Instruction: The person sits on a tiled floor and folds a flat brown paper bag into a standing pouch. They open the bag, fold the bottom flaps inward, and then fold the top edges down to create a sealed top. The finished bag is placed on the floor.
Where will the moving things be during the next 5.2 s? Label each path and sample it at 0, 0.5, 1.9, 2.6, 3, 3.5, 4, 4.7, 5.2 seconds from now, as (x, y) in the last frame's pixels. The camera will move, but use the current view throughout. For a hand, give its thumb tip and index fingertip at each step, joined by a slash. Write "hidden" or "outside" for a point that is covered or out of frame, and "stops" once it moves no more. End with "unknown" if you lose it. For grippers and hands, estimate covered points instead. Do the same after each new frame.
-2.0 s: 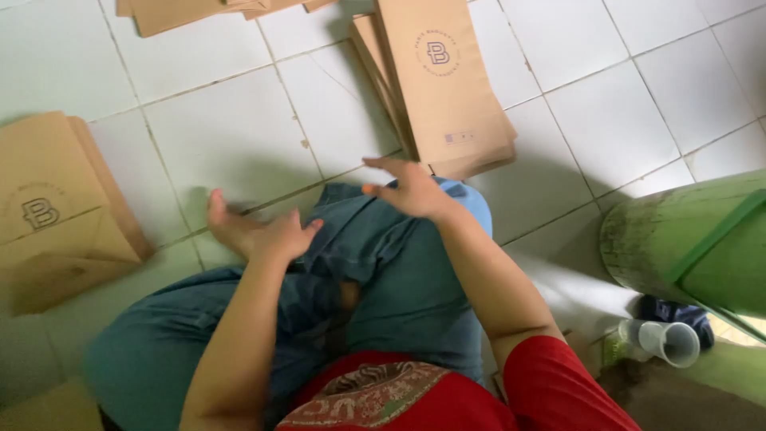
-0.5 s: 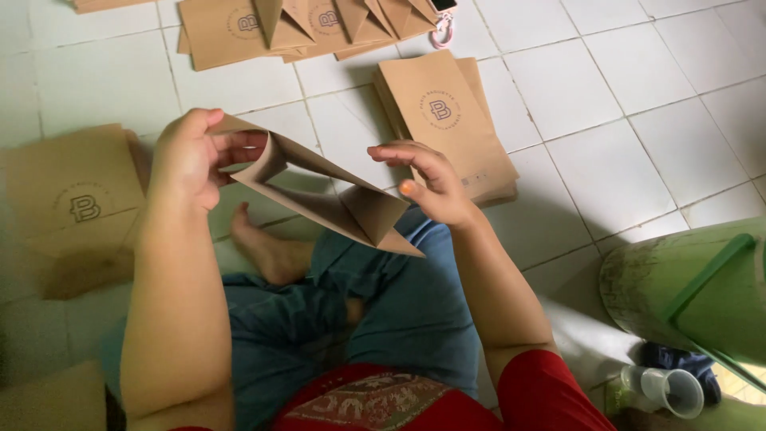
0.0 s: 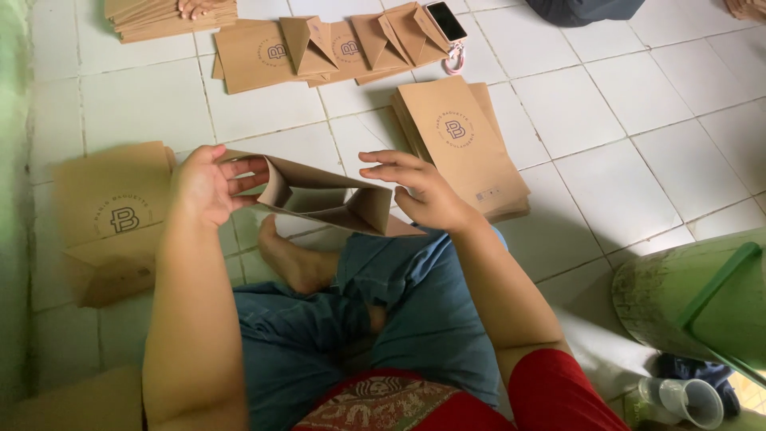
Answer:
brown paper bag: (323, 195) (313, 168) (321, 185) (326, 134) (318, 168) (311, 168) (302, 156) stops
left hand: (221, 147)/(256, 159) (282, 142)/(223, 112) (290, 237)/(271, 221) (280, 202)/(270, 192) (304, 224)/(296, 209) (282, 215)/(276, 198) (280, 191)/(278, 154) (311, 195)/(302, 191) (314, 208)/(306, 191)
right hand: (395, 184)/(361, 173) (354, 164)/(370, 160) (383, 244)/(355, 240) (386, 184)/(384, 186) (360, 255)/(335, 218) (374, 229)/(345, 193) (343, 178)/(337, 173) (342, 206)/(344, 186) (342, 205)/(345, 194)

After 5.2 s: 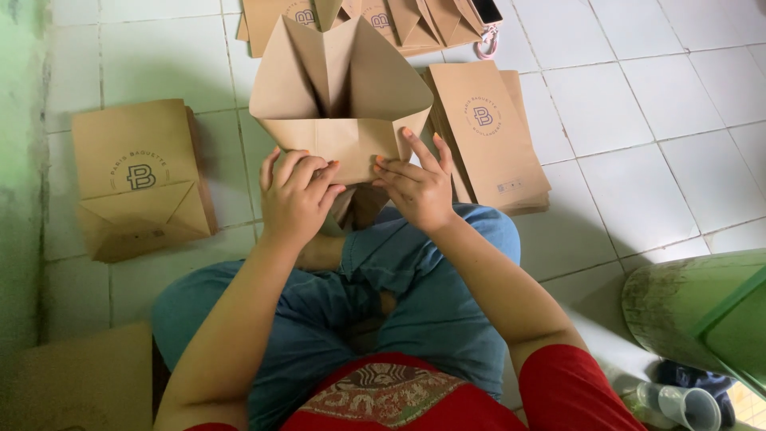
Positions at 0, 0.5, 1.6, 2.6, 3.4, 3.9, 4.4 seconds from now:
brown paper bag: (341, 120) (342, 121) (343, 122) (334, 119) (335, 118) (322, 107) (332, 106)
left hand: (341, 180)/(334, 162) (342, 180)/(335, 174) (334, 185)/(328, 186) (354, 182)/(346, 187) (342, 184)/(334, 188) (355, 176)/(351, 185) (398, 147)/(392, 135)
right hand: (370, 180)/(374, 169) (371, 177)/(375, 177) (374, 182)/(388, 161) (374, 180)/(377, 172) (383, 189)/(384, 175) (406, 143)/(412, 128) (410, 125)/(413, 120)

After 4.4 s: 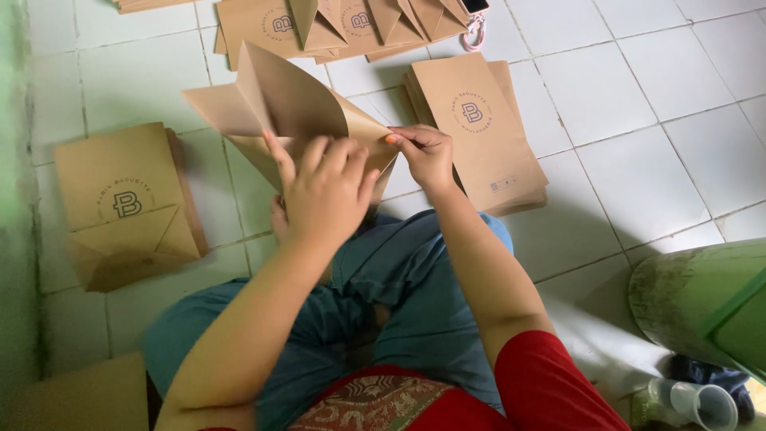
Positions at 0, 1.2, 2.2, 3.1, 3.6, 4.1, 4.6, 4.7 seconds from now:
left hand: (368, 165)/(362, 153) (356, 98)/(352, 104) (294, 187)/(300, 132) (289, 157)/(288, 157) (289, 150)/(297, 165) (298, 153)/(295, 163) (357, 224)/(320, 192) (352, 218)/(317, 187)
right hand: (386, 136)/(389, 130) (366, 116)/(369, 104) (395, 118)/(399, 127) (304, 170)/(308, 167) (344, 188)/(343, 192) (346, 201)/(336, 193) (340, 209)/(341, 202) (340, 205)/(340, 203)

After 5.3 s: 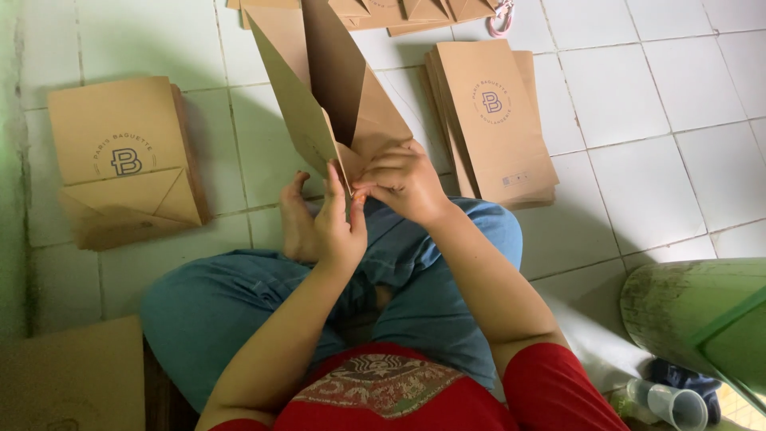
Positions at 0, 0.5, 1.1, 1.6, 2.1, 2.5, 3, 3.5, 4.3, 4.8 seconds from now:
brown paper bag: (335, 102) (352, 105) (350, 105) (352, 103) (370, 97) (387, 95) (373, 119) (379, 104) (441, 116) (387, 134)
left hand: (363, 197)/(341, 166) (336, 197)/(325, 169) (335, 192)/(322, 169) (331, 191)/(318, 165) (378, 201)/(331, 171) (371, 187)/(370, 184) (285, 148)/(286, 149) (386, 170)/(313, 114) (387, 164)/(387, 145) (349, 177)/(362, 152)
right hand: (353, 185)/(360, 189) (395, 159)/(404, 140) (411, 156)/(414, 143) (410, 160)/(414, 147) (416, 155)/(428, 139) (375, 194)/(381, 183) (470, 103)/(430, 111) (416, 120)/(440, 135) (442, 165)/(436, 159) (429, 199)/(415, 179)

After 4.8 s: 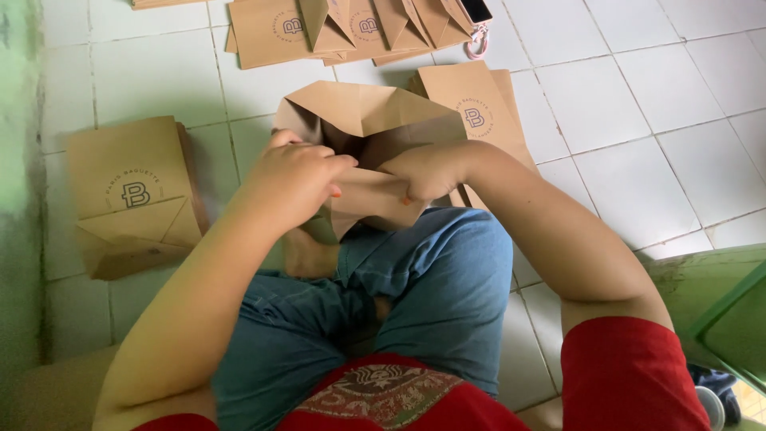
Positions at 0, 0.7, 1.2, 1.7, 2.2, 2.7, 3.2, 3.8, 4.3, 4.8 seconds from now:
brown paper bag: (369, 150) (338, 142) (326, 138) (325, 140) (323, 140) (331, 139) (329, 141) (323, 134) (333, 116) (337, 112)
left hand: (337, 191)/(347, 168) (334, 151)/(348, 127) (356, 197)/(351, 171) (350, 201)/(342, 190) (338, 198)/(330, 195) (345, 202)/(336, 201) (340, 202)/(335, 208) (341, 197)/(333, 196) (387, 171)/(386, 184) (411, 144)/(397, 133)
right hand: (412, 205)/(398, 189) (387, 165)/(367, 136) (369, 200)/(366, 174) (370, 192)/(370, 180) (365, 193)/(366, 185) (354, 203)/(357, 196) (383, 193)/(384, 186) (384, 183)/(389, 173) (405, 113)/(403, 108) (403, 109)/(405, 104)

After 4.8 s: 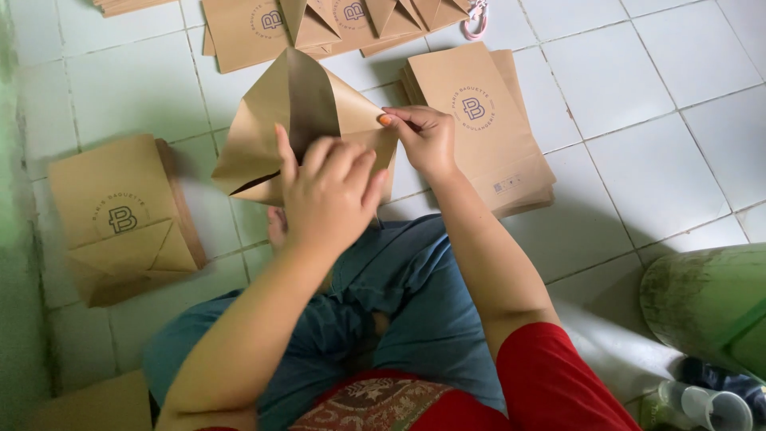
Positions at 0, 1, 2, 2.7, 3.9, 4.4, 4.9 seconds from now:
brown paper bag: (305, 132) (329, 153) (329, 135) (323, 133) (314, 139) (297, 150) (323, 135)
left hand: (384, 169)/(370, 155) (359, 78)/(355, 98) (303, 183)/(310, 154) (312, 186)/(316, 174) (316, 172)/(315, 181) (311, 222)/(232, 215) (346, 195)/(317, 167)
right hand: (383, 116)/(385, 111) (393, 112)/(384, 115) (345, 180)/(345, 166) (326, 195)/(326, 189) (353, 205)/(365, 201) (402, 178)/(386, 153) (391, 161)/(390, 157)

